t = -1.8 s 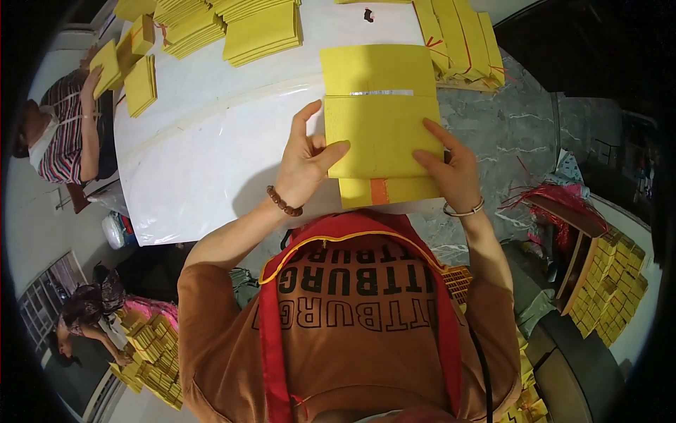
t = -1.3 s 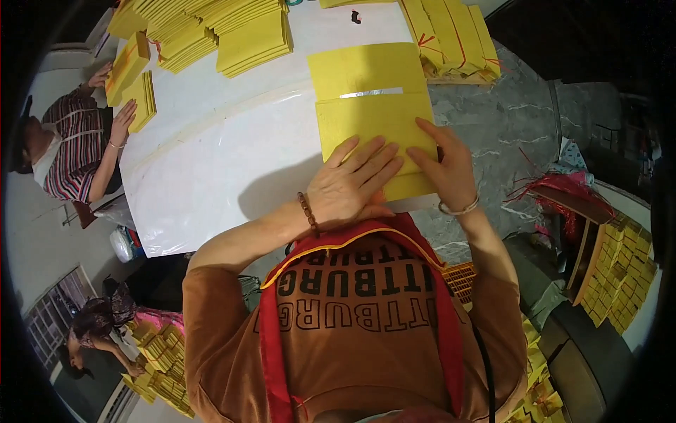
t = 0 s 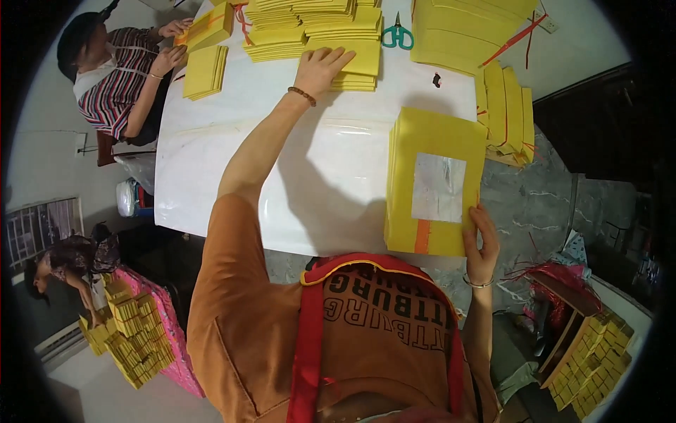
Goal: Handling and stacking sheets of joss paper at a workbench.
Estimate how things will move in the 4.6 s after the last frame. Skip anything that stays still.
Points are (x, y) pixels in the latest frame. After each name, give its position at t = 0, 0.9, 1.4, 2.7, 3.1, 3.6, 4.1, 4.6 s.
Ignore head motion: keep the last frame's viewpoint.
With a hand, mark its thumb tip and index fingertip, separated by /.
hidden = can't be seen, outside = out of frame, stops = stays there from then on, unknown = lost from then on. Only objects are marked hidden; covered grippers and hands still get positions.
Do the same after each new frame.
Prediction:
yellow joss paper batch with silver foil: (437, 183) (437, 183) (438, 186) (441, 191) (435, 237) (444, 211) (441, 203) (442, 202)
left hand: (333, 68)/(352, 50) (341, 83)/(356, 63) (406, 248)/(427, 226) (407, 239)/(422, 221) (387, 248)/(405, 242) (402, 200)/(400, 202) (409, 190)/(404, 192) (406, 198)/(399, 173)
right hand: (468, 232)/(472, 212) (467, 232)/(467, 216) (472, 224)/(464, 213) (466, 228)/(464, 218) (453, 264)/(452, 249) (455, 236)/(459, 214) (458, 225)/(469, 199) (459, 219)/(470, 195)

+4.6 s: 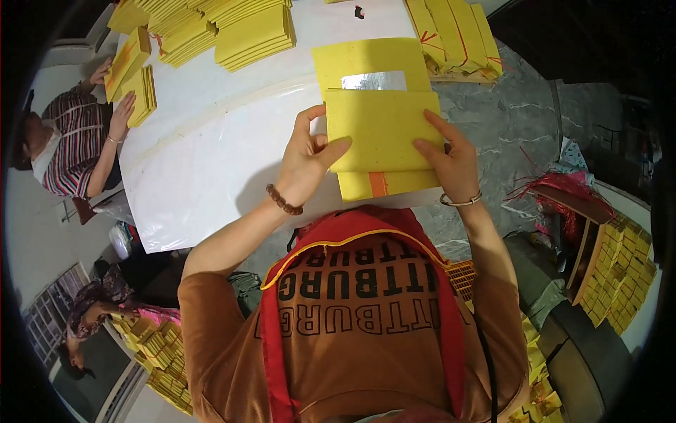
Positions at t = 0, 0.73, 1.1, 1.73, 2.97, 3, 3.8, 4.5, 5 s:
yellow joss paper batch with silver foil: (383, 130) (384, 130) (386, 133) (387, 144) (252, 30) (252, 31) (247, 36) stops
yellow joss paper batch with silver foil: hidden hidden hidden hidden (390, 112) (390, 112) (377, 110) stops
left hand: (346, 139)/(332, 116) (395, 167)/(409, 138) (387, 169)/(404, 138) (396, 166)/(403, 134) (267, 55)/(261, 35) (270, 57)/(262, 35) (352, 164)/(369, 135) (368, 163)/(366, 160) (369, 155)/(367, 160)
right hand: (418, 144)/(425, 115) (417, 144)/(425, 115) (393, 202)/(400, 169) (461, 157)/(449, 133) (439, 154)/(438, 139) (439, 154)/(438, 139) (422, 145)/(419, 132) (449, 127)/(424, 134) (450, 133)/(425, 129)

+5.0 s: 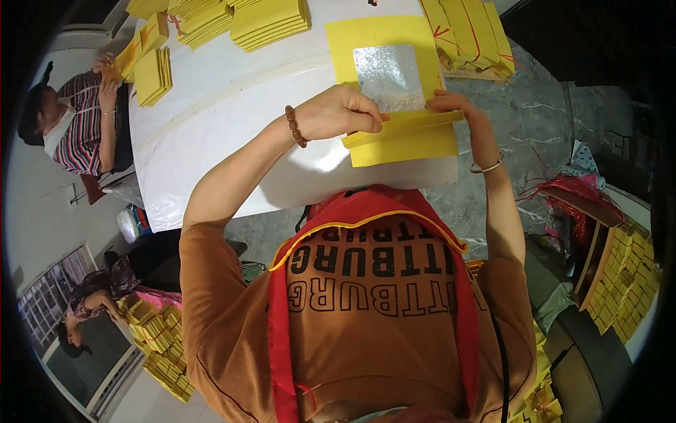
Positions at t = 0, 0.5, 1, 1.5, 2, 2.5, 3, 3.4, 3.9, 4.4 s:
yellow joss paper batch with silver foil: (389, 85) (387, 86) (386, 87) (386, 88) (386, 88) (386, 88) (389, 86) (394, 136) (393, 116) (389, 112)
left hand: (378, 126)/(376, 133) (374, 126)/(371, 136) (375, 131)/(367, 139) (377, 133)/(367, 143) (377, 139)/(374, 143) (376, 136)/(373, 142) (361, 132)/(378, 110) (353, 172)/(371, 156) (357, 122)/(359, 125) (360, 107)/(365, 107)
right hand: (459, 108)/(434, 106) (458, 133)/(434, 105) (465, 144)/(434, 101) (468, 145)/(433, 103) (445, 139)/(431, 115) (447, 141)/(432, 117) (437, 127)/(429, 114) (439, 161)/(426, 147) (429, 136)/(425, 118) (428, 125)/(427, 107)

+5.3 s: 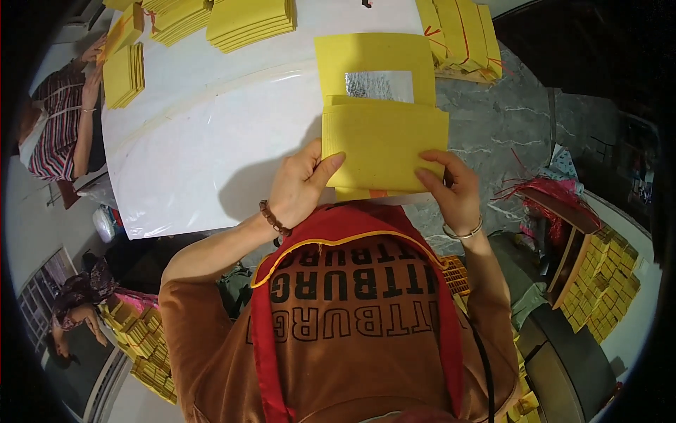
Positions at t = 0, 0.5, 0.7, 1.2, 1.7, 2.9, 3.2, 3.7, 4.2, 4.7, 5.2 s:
yellow joss paper batch with silver foil: (384, 145) (385, 142) (384, 142) (385, 141) (385, 144) (388, 142) (387, 148) (384, 144) (310, 93) (249, 11) (251, 10)
left hand: (339, 156)/(343, 152) (341, 146)/(345, 147) (341, 162)/(341, 161) (337, 160)/(338, 164) (340, 154)/(334, 160) (384, 183)/(404, 148) (385, 185)/(405, 148) (397, 189)/(411, 146) (337, 109)/(359, 67) (249, 20)/(263, 2) (273, 35)/(268, 7)
right hand: (422, 174)/(425, 158) (418, 164)/(421, 149) (418, 163)/(422, 150) (421, 160)/(423, 150) (420, 160)/(422, 148) (393, 208)/(405, 178) (387, 213)/(395, 182) (423, 201)/(422, 175) (509, 151)/(492, 114) (424, 149)/(420, 134) (423, 151)/(420, 134)

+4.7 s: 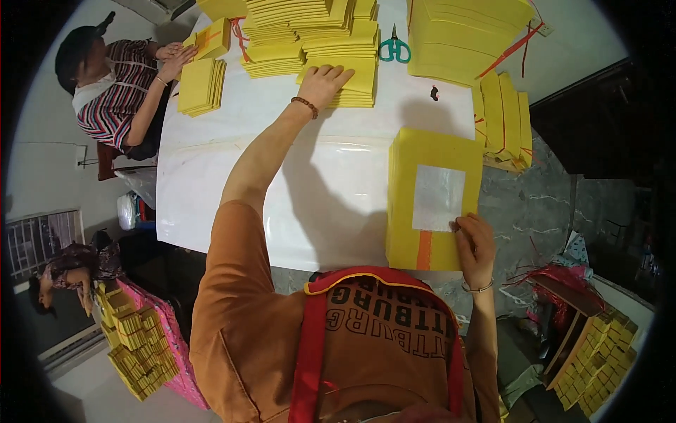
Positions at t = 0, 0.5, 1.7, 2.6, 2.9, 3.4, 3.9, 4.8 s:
left hand: (335, 83)/(351, 70) (352, 104)/(352, 75) (342, 94)/(347, 73) (345, 100)/(349, 73) (346, 99)/(350, 73) (347, 103)/(352, 79) (349, 104)/(355, 80) (350, 103)/(361, 81)

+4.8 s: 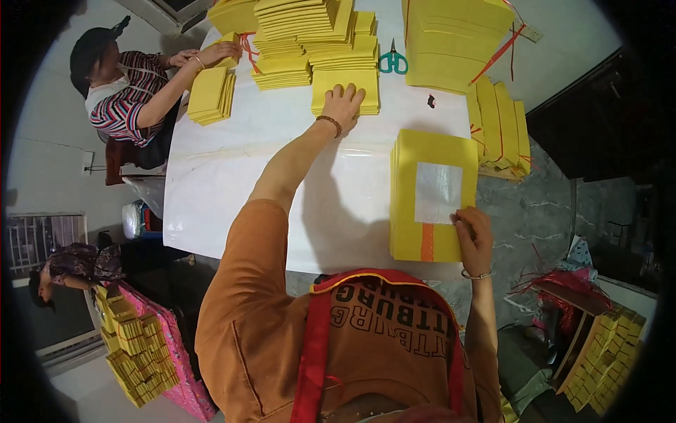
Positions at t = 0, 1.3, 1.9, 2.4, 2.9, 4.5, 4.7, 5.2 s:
yellow joss paper batch with silver foil: (437, 195) (438, 199) (436, 197) (436, 196) (444, 207) (436, 212) stops
left hand: (353, 115)/(363, 94) (417, 247)/(417, 241) (417, 234)/(416, 236) (419, 227)/(415, 229) (399, 229)/(425, 219) (412, 207)/(408, 192) (409, 212)/(399, 185) (438, 235)/(452, 209)
right hand: (462, 225)/(461, 214) (487, 212)/(463, 205) (490, 211)/(461, 203) (463, 236)/(458, 220) (469, 243)/(469, 230) (459, 228)/(466, 206) stops

